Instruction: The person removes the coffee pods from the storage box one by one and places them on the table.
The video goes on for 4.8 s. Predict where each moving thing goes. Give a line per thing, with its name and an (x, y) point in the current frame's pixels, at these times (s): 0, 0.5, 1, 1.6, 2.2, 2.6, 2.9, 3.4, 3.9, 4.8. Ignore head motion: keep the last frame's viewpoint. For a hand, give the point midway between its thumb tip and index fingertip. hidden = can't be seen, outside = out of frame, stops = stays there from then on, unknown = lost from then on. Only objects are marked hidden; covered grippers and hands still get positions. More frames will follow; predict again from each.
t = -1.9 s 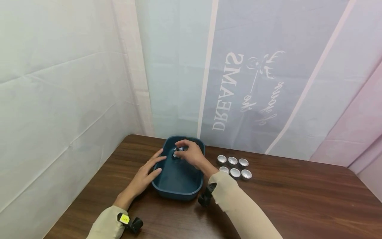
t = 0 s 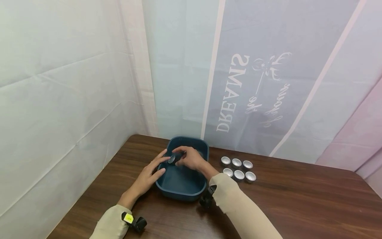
dark coffee pod with silver foil top: (173, 159) (174, 160) (175, 164) (174, 166) (178, 162) (190, 157) (213, 158) (241, 159) (258, 159) (260, 167)
right hand: (176, 160) (174, 162) (173, 166) (172, 169) (179, 164) (193, 159) (217, 160) (246, 162) (264, 161) (265, 169)

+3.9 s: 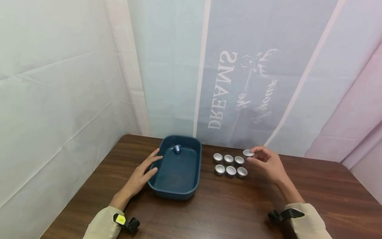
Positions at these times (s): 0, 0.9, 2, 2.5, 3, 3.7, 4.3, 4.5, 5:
dark coffee pod with silver foil top: (248, 155) (251, 162) (250, 163) stops
right hand: (254, 157) (256, 165) (254, 166) (254, 166) (254, 165) (259, 165) (264, 157) (263, 154) (250, 153)

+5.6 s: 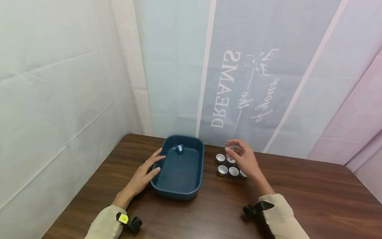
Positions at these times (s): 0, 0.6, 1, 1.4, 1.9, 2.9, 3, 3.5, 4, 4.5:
blue coffee pod with silver foil top: (180, 149) (180, 149) (180, 149) (180, 149) (180, 148) (173, 151) (173, 152) (171, 155) (171, 159) (171, 161)
right hand: (231, 147) (205, 147) (193, 146) (185, 147) (179, 148) (173, 149) (172, 151) (171, 156) (170, 161) (170, 163)

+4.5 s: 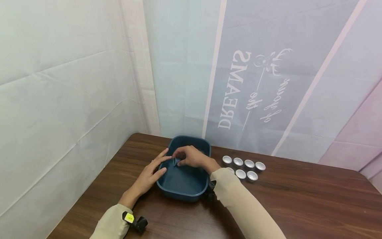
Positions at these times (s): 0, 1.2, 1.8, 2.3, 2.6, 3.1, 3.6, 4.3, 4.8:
blue coffee pod with silver foil top: (177, 161) (181, 156) (199, 156) (220, 155) (232, 156) (248, 158) (261, 161) (269, 171) (268, 177)
right hand: (177, 163) (182, 157) (201, 158) (224, 157) (237, 159) (254, 162) (267, 166) (275, 176) (273, 182)

